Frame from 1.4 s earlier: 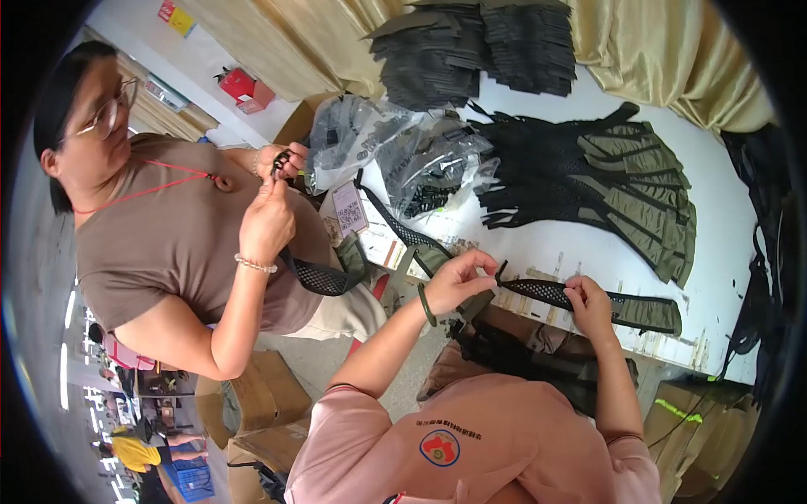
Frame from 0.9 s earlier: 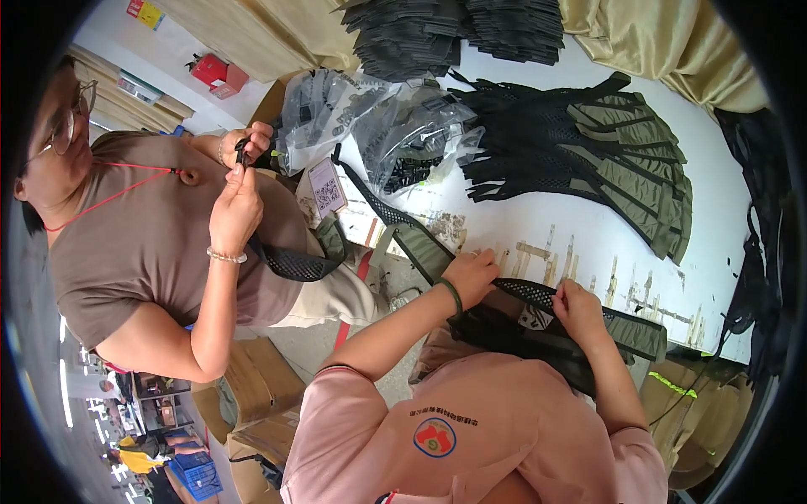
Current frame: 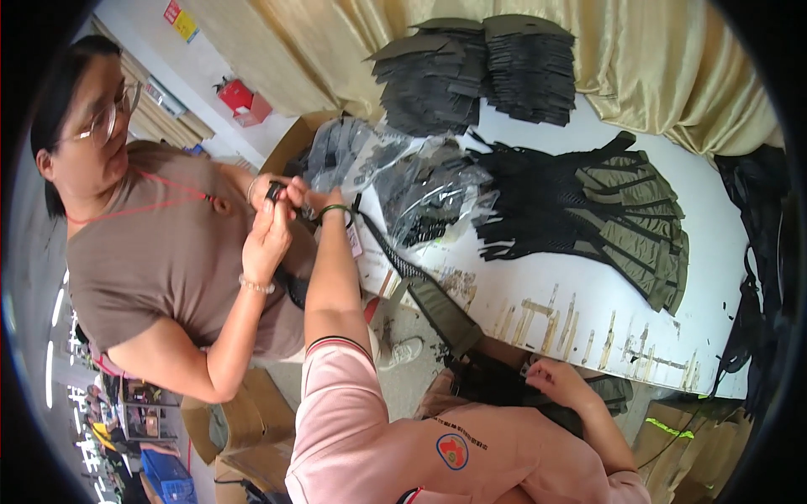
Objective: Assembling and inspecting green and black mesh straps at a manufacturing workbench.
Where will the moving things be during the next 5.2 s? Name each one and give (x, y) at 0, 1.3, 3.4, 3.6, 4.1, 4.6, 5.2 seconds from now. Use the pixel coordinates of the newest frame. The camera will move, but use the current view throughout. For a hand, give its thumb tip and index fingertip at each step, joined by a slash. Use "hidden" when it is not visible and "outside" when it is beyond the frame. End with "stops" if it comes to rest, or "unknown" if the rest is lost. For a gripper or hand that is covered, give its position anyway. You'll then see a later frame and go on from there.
clear Duraflex plastic bag: (347, 157) (550, 164) (460, 152) (468, 148) (500, 142) (640, 206) hidden
left hand: (336, 184)/(301, 185) (424, 192)/(407, 173) (433, 174)/(428, 179) (434, 175)/(429, 179) (435, 195)/(424, 191) (437, 226)/(440, 214) (467, 227)/(468, 221)
right hand: (533, 381)/(536, 375) (621, 223)/(629, 192) (495, 98)/(502, 70) (508, 91)/(514, 66) (583, 102)/(580, 82) (692, 225)/(691, 209) unknown

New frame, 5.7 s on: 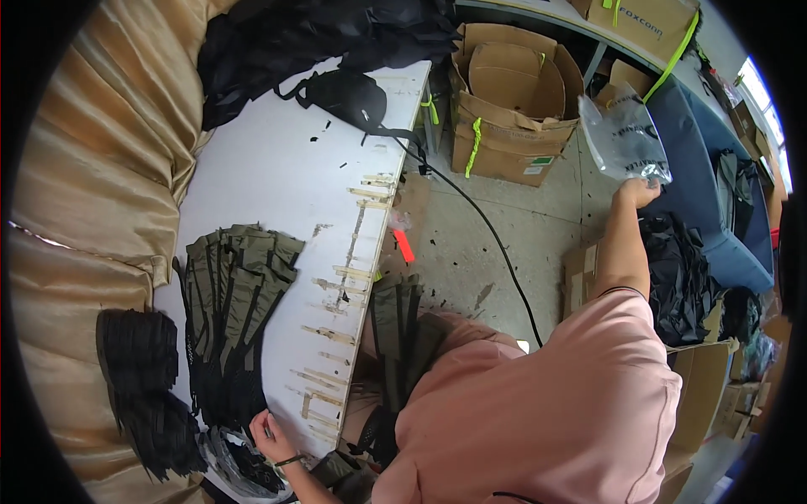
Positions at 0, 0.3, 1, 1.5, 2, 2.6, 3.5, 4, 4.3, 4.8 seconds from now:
clear Duraflex plastic bag: (625, 136) (625, 173) (592, 103) hidden hidden hidden hidden hidden hidden hidden
green and black mesh strap: hidden hidden hidden hidden (245, 330) (316, 344) (326, 346) (321, 353) stops
black plastic buckle: hidden hidden hidden hidden hidden hidden (268, 461) (278, 437) (294, 422) (298, 422)
left hand: (269, 418)/(267, 414) (269, 412)/(268, 410) (279, 422)/(278, 419) (256, 402)/(252, 400) (280, 382)/(288, 372) (284, 413)/(287, 414) (275, 459)/(264, 460) (274, 444)/(276, 441) (287, 426)/(291, 423) (294, 422)/(297, 417)
right hand: (647, 184)/(657, 183) (646, 199)/(655, 197) (644, 149)/(649, 144) (471, 102)/(468, 91) (245, 327)/(239, 328) (355, 293)/(345, 294) (312, 414)/(310, 413) (297, 414)/(298, 415) (299, 417)/(299, 420) (303, 418)/(303, 418)

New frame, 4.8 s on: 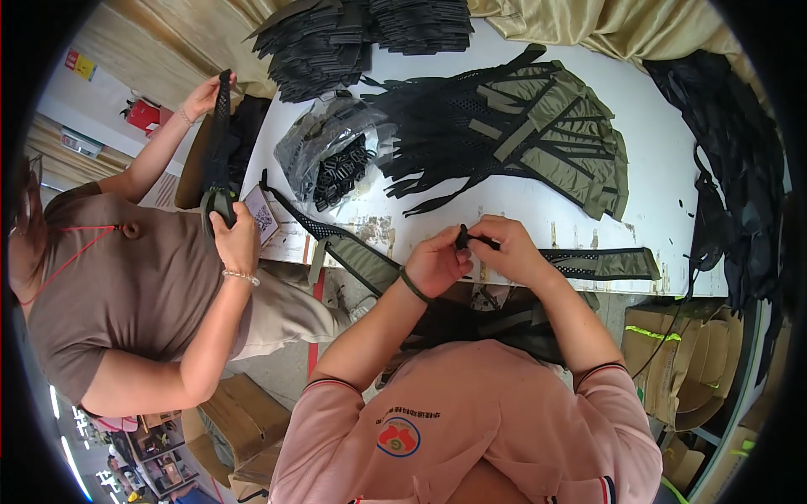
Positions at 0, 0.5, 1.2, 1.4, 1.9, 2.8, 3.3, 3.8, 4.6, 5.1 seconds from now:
green and black mesh strap: (561, 263) (564, 264) (561, 254) (562, 254) (560, 257) (567, 258) (495, 323) hidden hidden hidden
green and black mesh strap: (499, 156) (499, 156) (499, 156) (499, 156) (499, 156) (499, 156) (499, 156) (517, 157) (539, 242) (536, 246)
black plastic buckle: (462, 237) (466, 241) (483, 236) (484, 235) (489, 238) (483, 265) hidden hidden hidden hidden
left hand: (453, 228)/(464, 232) (458, 230)/(461, 237) (475, 238)/(473, 235) (479, 250)/(477, 244) (486, 261)/(484, 252) (488, 276)/(482, 261) (413, 321)/(402, 317) (447, 221)/(444, 203) (436, 242)/(430, 238) (361, 164)/(357, 158)
right hand: (477, 247)/(474, 245) (481, 254)/(475, 242) (482, 251)/(489, 237) (484, 253)/(489, 237) (492, 257)/(499, 243) (494, 255)/(492, 258) (529, 316)/(533, 310) (493, 187)/(493, 185) (447, 247)/(440, 228) (444, 241)/(442, 240)

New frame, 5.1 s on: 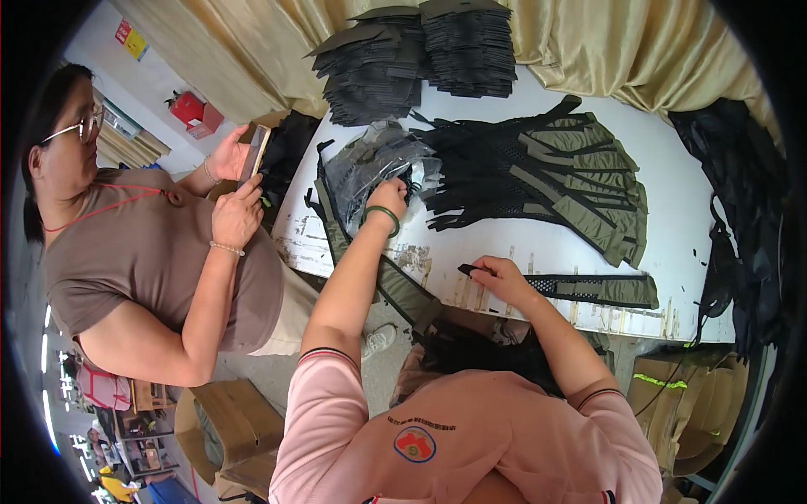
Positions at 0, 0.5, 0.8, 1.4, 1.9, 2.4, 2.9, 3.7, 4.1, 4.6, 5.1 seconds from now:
green and black mesh strap: (561, 287) (565, 287) (567, 287) (579, 284) (583, 292) (584, 287) (582, 300) (582, 296) (575, 274) (583, 277) (583, 278)
black plastic buckle: hidden (417, 187) (422, 190) (462, 254) (486, 267) (494, 272) (501, 278) (511, 270) (509, 261) (522, 274) (521, 274)
left hand: (406, 195)/(403, 188) (422, 199)/(413, 183) (425, 200)/(423, 186) (459, 258)/(463, 254) (478, 270)/(484, 258) (488, 268)/(498, 259) (500, 274)/(508, 265) (513, 268)/(513, 268) (505, 258)/(500, 255) (513, 278)/(512, 272) (515, 291)/(513, 278)
right hand: (476, 276)/(474, 275) (476, 277)/(473, 274) (477, 276)/(474, 274) (493, 253)/(489, 256) (502, 269)/(499, 271) (505, 280)/(500, 278) (512, 287)/(509, 283) (522, 283)/(522, 277) (511, 283)/(523, 269) (520, 285)/(534, 275) (521, 282)/(534, 274)

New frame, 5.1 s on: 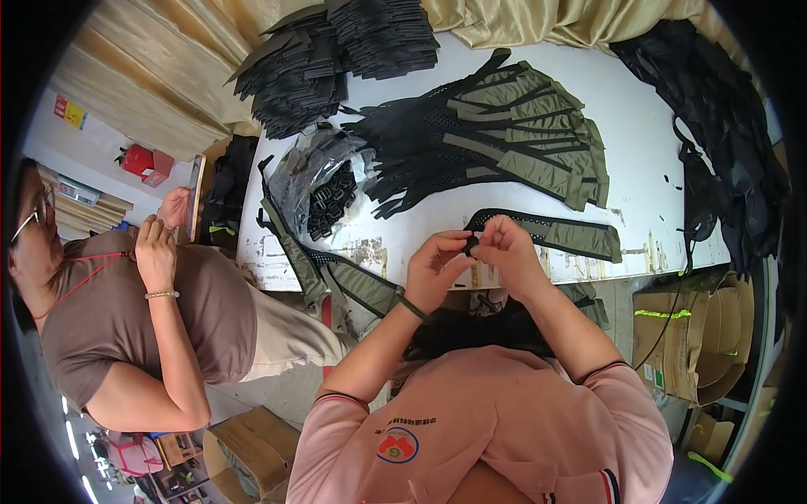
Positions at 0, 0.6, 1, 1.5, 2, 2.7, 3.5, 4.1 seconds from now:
green and black mesh strap: (537, 232) (551, 246) hidden hidden hidden hidden hidden hidden
green and black mesh strap: hidden hidden (498, 175) (509, 284) (538, 247) (534, 255) (541, 262) (540, 259)
black plastic buckle: (472, 243) (470, 277) hidden hidden hidden hidden hidden hidden
left hand: (470, 262)/(464, 249) (468, 292)/(466, 277) (411, 341)/(404, 335) (448, 210)/(460, 210) (442, 242)/(443, 229) (348, 216)/(338, 202) (418, 238)/(415, 232) (432, 240)/(431, 229)
right hand: (474, 251)/(486, 240) (482, 246)/(482, 245) (528, 181)/(523, 160) (539, 293)/(525, 289) (480, 252)/(475, 225) (446, 259)/(444, 256) (443, 250)/(439, 251) (450, 244)/(450, 250)

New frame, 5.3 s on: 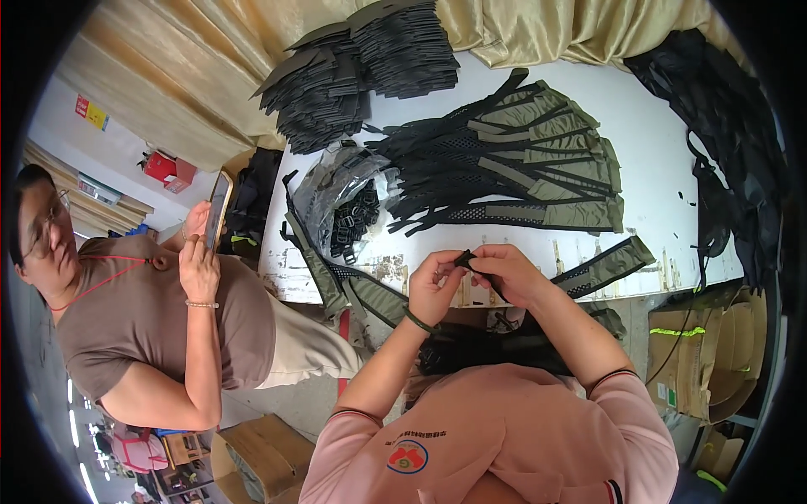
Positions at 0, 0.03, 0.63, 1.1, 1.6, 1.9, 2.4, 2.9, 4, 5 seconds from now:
green and black mesh strap: (567, 283) (567, 284) (565, 280) (569, 283) (568, 282) (562, 273) (555, 273) (552, 276) hidden hidden
green and black mesh strap: (520, 214) (520, 214) (520, 214) (520, 214) (520, 214) (520, 214) (520, 214) (520, 214) (513, 222) (548, 263)
black plastic buckle: (463, 260) (463, 259) (462, 256) (470, 260) (465, 260) (463, 258) (473, 262) (481, 259) hidden hidden
left hand: (462, 271)/(461, 255) (463, 272)/(461, 256) (458, 269)/(457, 254) (463, 272)/(464, 261) (457, 272)/(458, 264) (453, 263)/(456, 261) (462, 261)/(460, 260) (484, 285)/(475, 266) (433, 256)/(426, 232) (445, 277)/(447, 273)
right hand: (476, 262)/(474, 267) (476, 262)/(474, 267) (471, 262)/(470, 263) (478, 268)/(475, 273) (476, 268)/(472, 262) (474, 279)/(470, 272) (476, 279)/(485, 265) (482, 273)/(488, 256) (523, 225)/(519, 210) (466, 281)/(460, 268)

